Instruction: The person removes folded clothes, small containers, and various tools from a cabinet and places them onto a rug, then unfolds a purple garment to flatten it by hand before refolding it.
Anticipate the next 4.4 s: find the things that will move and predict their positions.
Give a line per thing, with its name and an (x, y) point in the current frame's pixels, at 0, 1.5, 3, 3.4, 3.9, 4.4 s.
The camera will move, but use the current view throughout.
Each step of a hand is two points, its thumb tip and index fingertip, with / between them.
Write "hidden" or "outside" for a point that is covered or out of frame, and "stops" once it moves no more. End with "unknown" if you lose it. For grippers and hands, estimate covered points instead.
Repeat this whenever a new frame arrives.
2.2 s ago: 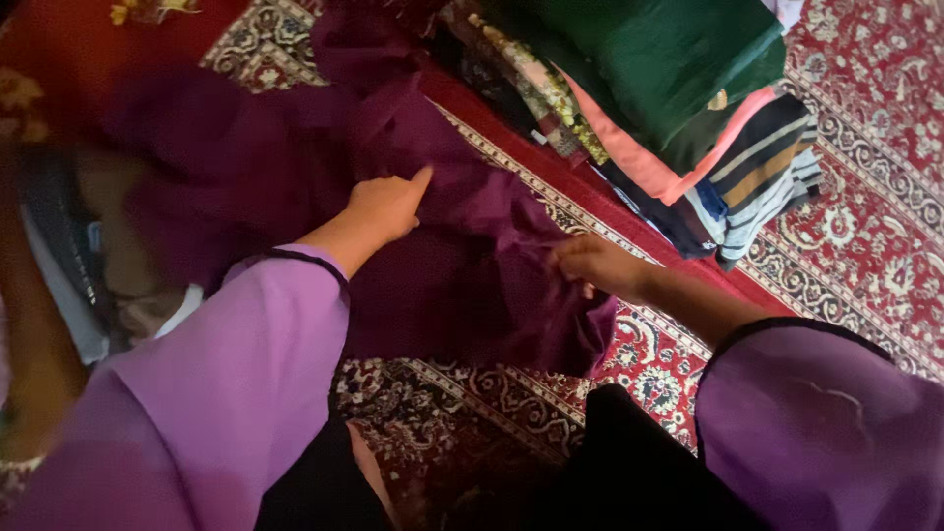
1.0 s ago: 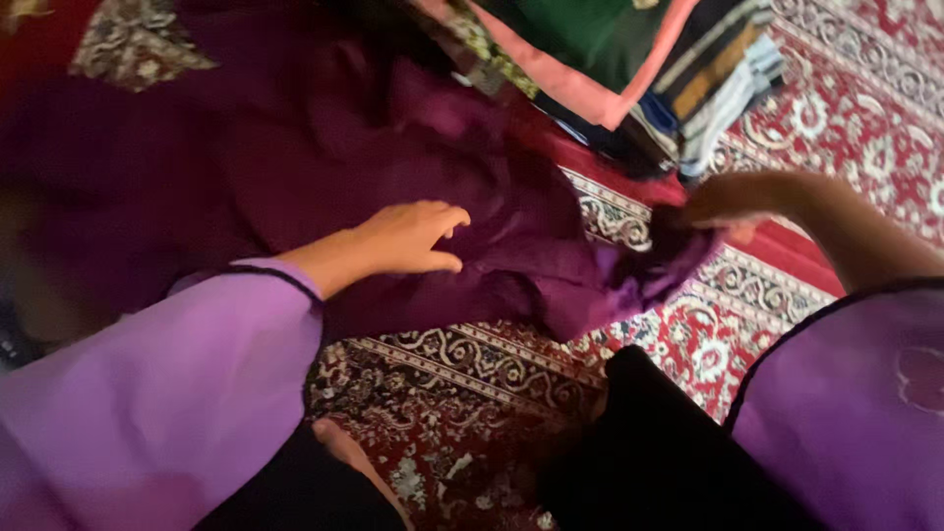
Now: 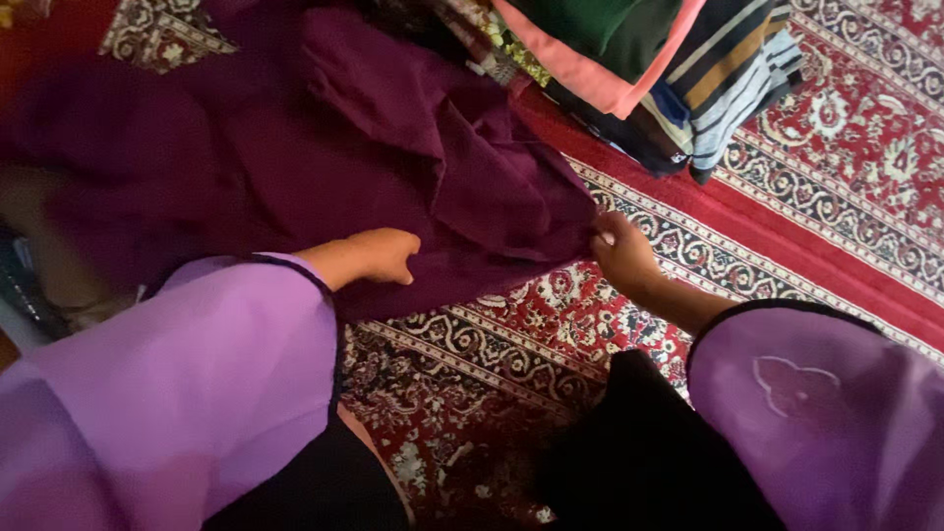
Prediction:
dark purple garment: (332, 177) (342, 156) (323, 135) (363, 179) (324, 168) (323, 194)
left hand: (406, 280)/(411, 257) (439, 166)/(453, 151) (462, 93)/(457, 88) (378, 81)/(375, 77) (332, 232)/(342, 224) (254, 213)/(245, 215)
right hand: (588, 241)/(597, 225) (602, 263)/(588, 253) (578, 212)/(582, 204) (597, 218)/(594, 210) (596, 222)/(600, 215) (590, 219)/(593, 209)

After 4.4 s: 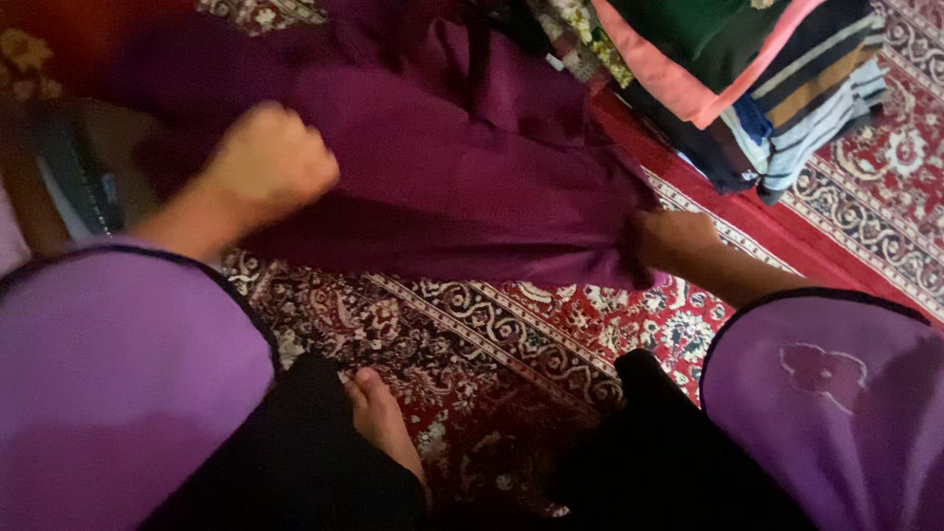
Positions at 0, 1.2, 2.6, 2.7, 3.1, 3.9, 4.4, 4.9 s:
dark purple garment: (383, 170) (404, 154) (401, 189) (405, 187) (397, 196) (344, 199) (303, 243) (339, 231)
left hand: (315, 177)/(307, 177) (419, 277)/(416, 274) (180, 276)/(167, 255) (225, 285)/(232, 264) (357, 316)/(361, 307) (410, 389)/(412, 413) (412, 399)/(427, 422) (235, 253)/(217, 221)
right hand: (641, 240)/(645, 231) (695, 243)/(690, 220) (450, 283)/(443, 243) (453, 280)/(445, 243) (458, 278)/(447, 248) (431, 257)/(425, 237) (437, 255)/(431, 238) (409, 296)/(403, 264)

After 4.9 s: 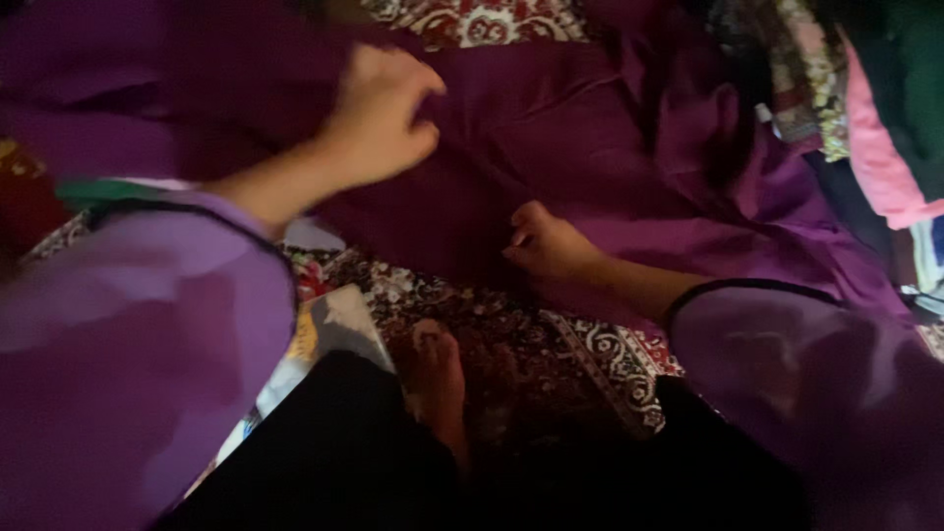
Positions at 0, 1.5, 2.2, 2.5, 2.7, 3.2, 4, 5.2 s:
dark purple garment: (487, 162) (521, 194) (533, 237) (550, 174) (544, 198) (534, 196) (534, 300) (567, 269)
left hand: (418, 131)/(421, 95) (479, 178)/(471, 167) (632, 171)/(607, 184) (571, 250)/(572, 231) (495, 308)/(511, 294) (471, 257)/(488, 252) (574, 272)/(593, 271) (612, 398)/(592, 390)
right hand: (517, 249)/(524, 220) (763, 281)/(758, 271) (660, 236)/(670, 219) (670, 363)/(675, 339) (778, 372)/(805, 364) (745, 389)/(750, 382) (730, 344)/(757, 306) (747, 404)/(755, 395)

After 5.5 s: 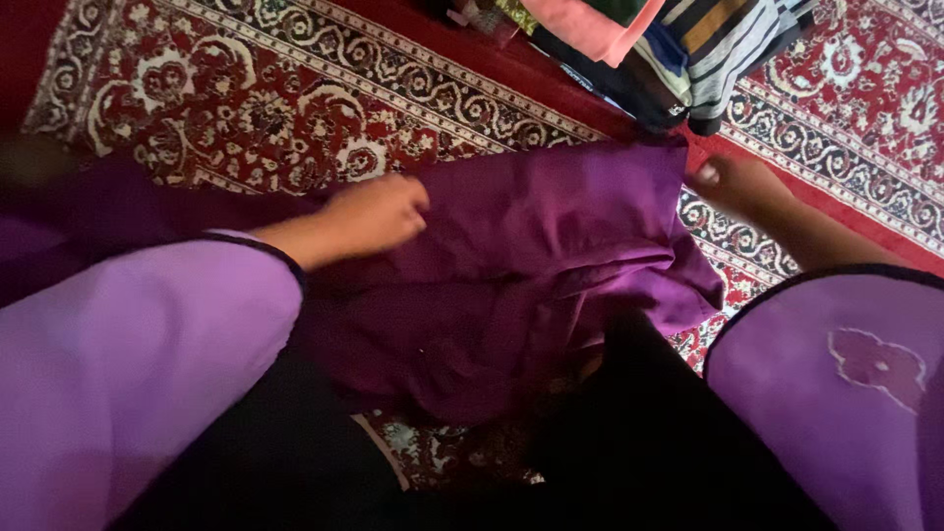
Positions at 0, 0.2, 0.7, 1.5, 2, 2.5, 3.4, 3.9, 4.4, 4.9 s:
dark purple garment: (406, 280) (410, 270) (411, 315) (401, 270) (388, 285) (385, 286) (431, 265) (516, 288) (548, 251) (554, 206)
left hand: (419, 225)/(417, 211) (392, 185)/(380, 157) (436, 285)/(423, 273) (341, 264)/(349, 260) (323, 305)/(329, 283) (335, 293)/(327, 290) (428, 185)/(418, 166) (681, 133)/(673, 91) (765, 102)/(772, 91) unknown
right hand: (679, 184)/(690, 187) (671, 166)/(670, 169) (678, 170)/(689, 155) (674, 205)/(677, 202) (666, 217)/(668, 201) (670, 210)/(675, 199) (750, 222)/(755, 225) (715, 295)/(714, 274) (796, 263)/(780, 250) outside

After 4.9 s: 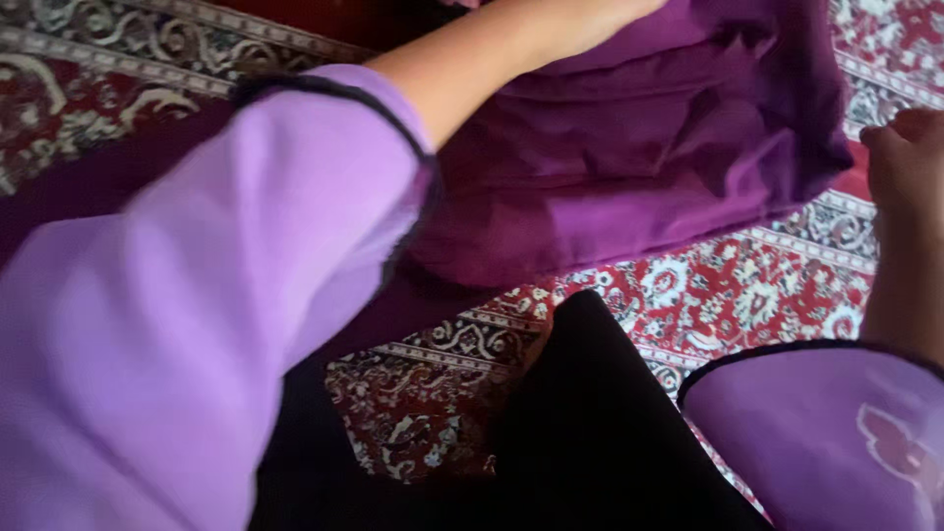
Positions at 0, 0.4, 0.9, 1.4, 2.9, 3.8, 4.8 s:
dark purple garment: (487, 207) (277, 236) (208, 276) (173, 278) (48, 380) (281, 228) (463, 174)
right hand: (874, 148)/(877, 130) (453, 129)/(444, 120) (294, 175)/(286, 160) (277, 167)/(268, 156) outside (280, 148)/(271, 137) (563, 157)/(557, 151)

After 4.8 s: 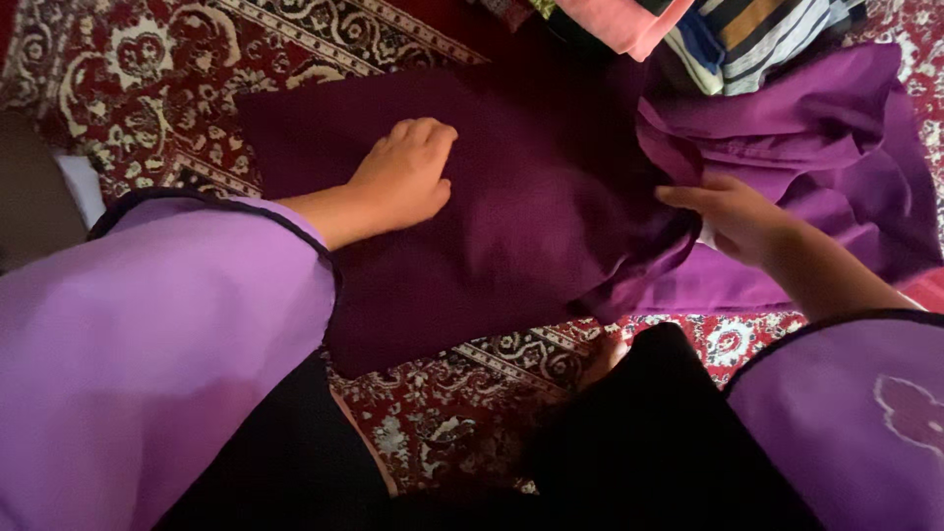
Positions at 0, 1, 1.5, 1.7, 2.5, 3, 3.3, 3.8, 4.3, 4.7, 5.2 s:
dark purple garment: (568, 199) (564, 177) (576, 173) (577, 176) (563, 203) (577, 189) (562, 188) (534, 179) (413, 186) (403, 182) (426, 209)
left hand: (440, 182)/(451, 134) (417, 292)/(426, 254) (413, 335)/(403, 301) (403, 333)/(403, 315) (420, 197)/(429, 158) (396, 184)/(397, 124) (306, 139)/(237, 103) (307, 164)/(277, 150) (100, 179)/(101, 174) (191, 273)/(202, 283) (175, 308)/(162, 327)
right hand: (668, 200)/(659, 193) (601, 275)/(592, 253) (729, 241)/(726, 233) (712, 228)/(704, 232) (623, 129)/(645, 133) (728, 103)/(748, 87) (614, 99)/(609, 66) (573, 98)/(593, 86) (401, 81)/(382, 29) (510, 58)/(508, 50) (538, 200)/(532, 193)

